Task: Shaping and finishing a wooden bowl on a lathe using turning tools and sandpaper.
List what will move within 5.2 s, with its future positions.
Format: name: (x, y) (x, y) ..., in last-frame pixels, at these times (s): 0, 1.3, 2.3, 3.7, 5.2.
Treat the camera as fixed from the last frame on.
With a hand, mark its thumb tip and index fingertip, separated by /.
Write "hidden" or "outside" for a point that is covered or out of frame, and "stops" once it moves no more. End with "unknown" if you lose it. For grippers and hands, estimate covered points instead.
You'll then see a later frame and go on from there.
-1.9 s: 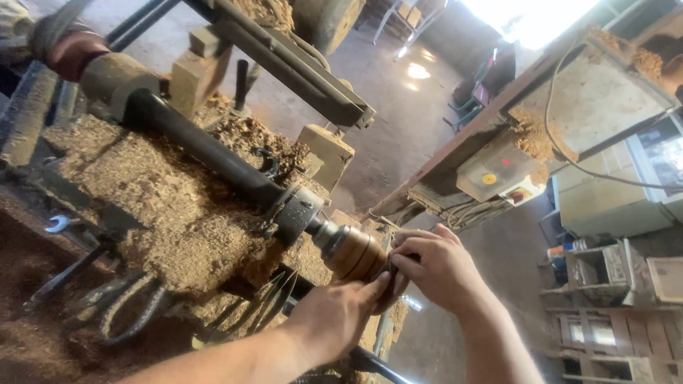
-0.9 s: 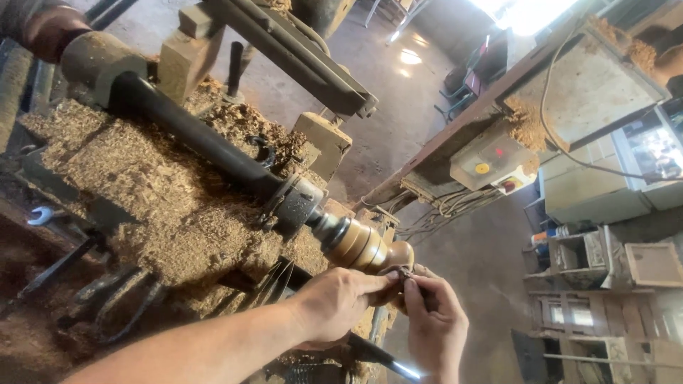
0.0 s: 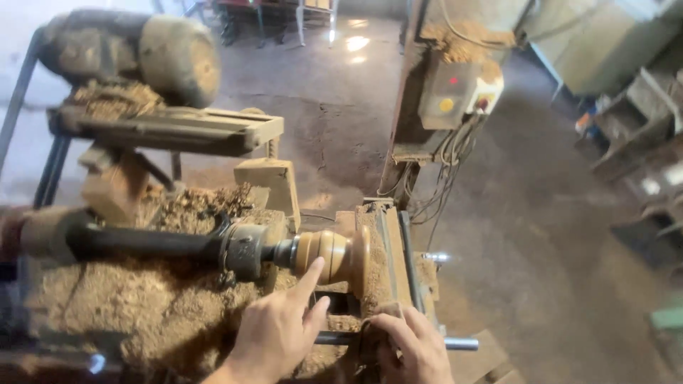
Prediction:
brown sanding cloth: (380, 323) (334, 258) (325, 259) (314, 264) (320, 297)
left hand: (324, 303)/(322, 262) (305, 301)/(319, 271) (296, 299)/(306, 262) (295, 296)/(294, 261) (320, 298)/(318, 297)
right hand: (387, 339)/(371, 320) (325, 250)/(317, 243) (315, 249)/(327, 246) (280, 239)/(292, 238) (341, 365)/(339, 357)

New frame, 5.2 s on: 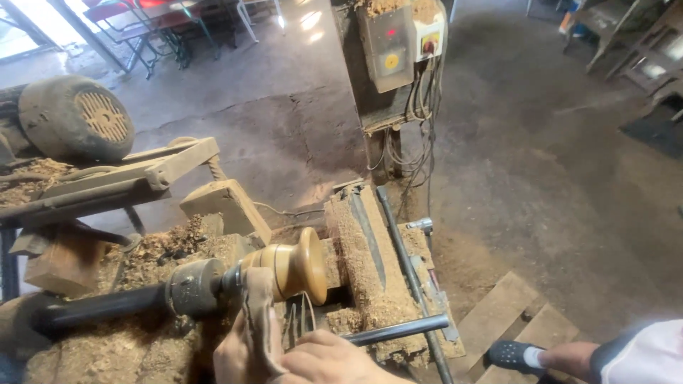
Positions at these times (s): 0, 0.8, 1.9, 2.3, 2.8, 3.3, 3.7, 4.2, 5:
brown sanding cloth: (261, 318) (295, 305) (290, 302) (289, 300) (295, 302) (295, 297) (302, 295) (299, 289) (294, 296)
left hand: (271, 315)/(274, 313) (293, 321)/(293, 318) (291, 327)/(290, 329) (286, 323)/(285, 324) (300, 328)/(297, 335) (284, 317)/(293, 326) (281, 319)/(294, 334) (279, 315)/(287, 322) (282, 322)/(291, 300)
right hand: outside/(279, 381) (295, 369)/(305, 369) (306, 343)/(313, 349) (296, 352)/(310, 356) (277, 360)/(295, 368) (279, 361)/(280, 361) (288, 364)/(287, 358) (295, 359)/(295, 354) (285, 357)/(286, 357)

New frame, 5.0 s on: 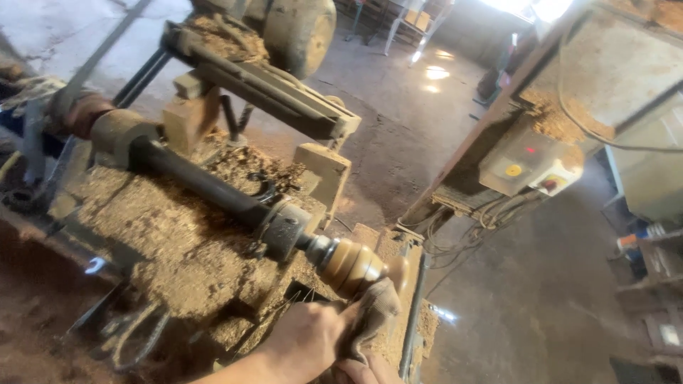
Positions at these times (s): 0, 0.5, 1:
brown sanding cloth: (369, 316) (383, 335) (392, 351)
left hand: (340, 327)/(360, 315) (347, 347)/(362, 336) (364, 343)/(370, 346)
right hand: (331, 363)/(333, 364) (377, 379)/(377, 383) outside

